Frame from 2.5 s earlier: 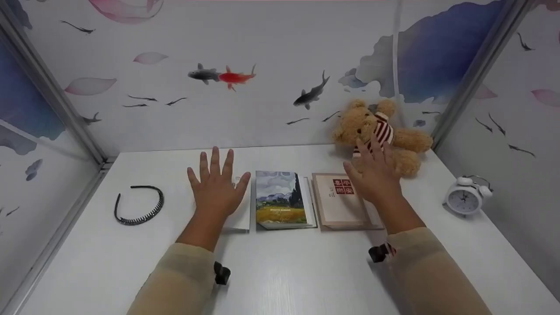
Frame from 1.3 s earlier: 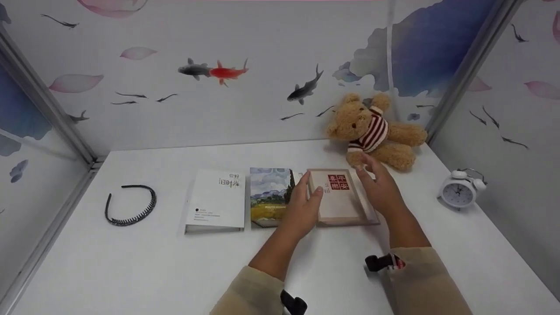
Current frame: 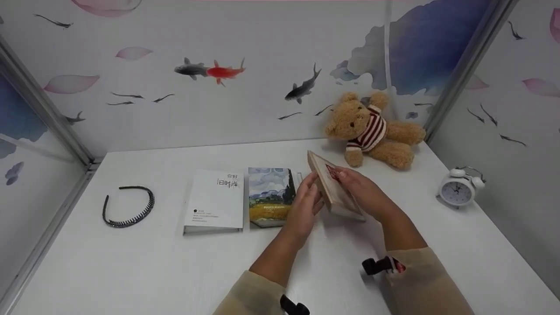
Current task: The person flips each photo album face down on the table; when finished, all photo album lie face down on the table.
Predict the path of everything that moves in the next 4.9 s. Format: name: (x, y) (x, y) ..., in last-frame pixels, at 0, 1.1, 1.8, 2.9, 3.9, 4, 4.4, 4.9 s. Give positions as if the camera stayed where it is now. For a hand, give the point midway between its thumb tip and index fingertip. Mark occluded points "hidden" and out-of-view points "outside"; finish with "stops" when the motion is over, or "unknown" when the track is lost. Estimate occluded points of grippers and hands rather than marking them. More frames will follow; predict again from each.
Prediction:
tan photo album with red characters: (334, 186) (346, 181) (351, 191) stops
left hand: (319, 177) (325, 180) (329, 185) (275, 170) (242, 176) (244, 178) (246, 177) (249, 173)
right hand: (340, 170) (359, 162) (376, 168) (327, 170) (291, 182) (289, 185) (288, 187) (276, 190)

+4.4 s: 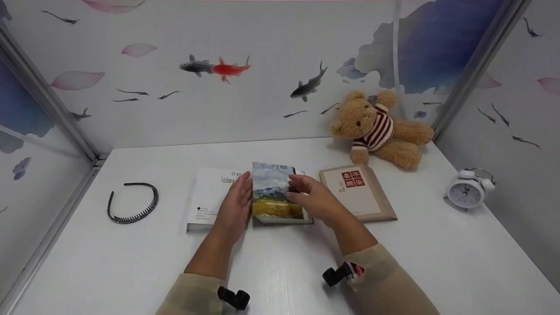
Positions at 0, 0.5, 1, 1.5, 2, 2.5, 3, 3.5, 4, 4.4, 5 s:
left hand: (250, 176) (253, 171) (256, 168) (266, 173) (269, 182) (265, 183) (263, 181) (251, 174) (203, 172) (175, 180) (193, 187)
right hand: (292, 186) (280, 189) (281, 176) (297, 167) (305, 170) (313, 172) (313, 177) (301, 175) (262, 181) (242, 184) (237, 196)

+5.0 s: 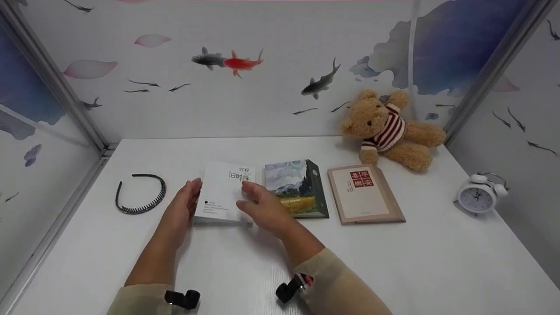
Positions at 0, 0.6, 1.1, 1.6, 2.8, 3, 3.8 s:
white photo album: (225, 192) (225, 189) (225, 185) (227, 183) (232, 182) (230, 183) (223, 190)
left hand: (201, 181) (194, 175) (194, 170) (207, 169) (220, 182) (211, 185) unknown
right hand: (245, 192) (244, 191) (236, 185) (241, 178) (249, 179) (248, 181) (250, 188)

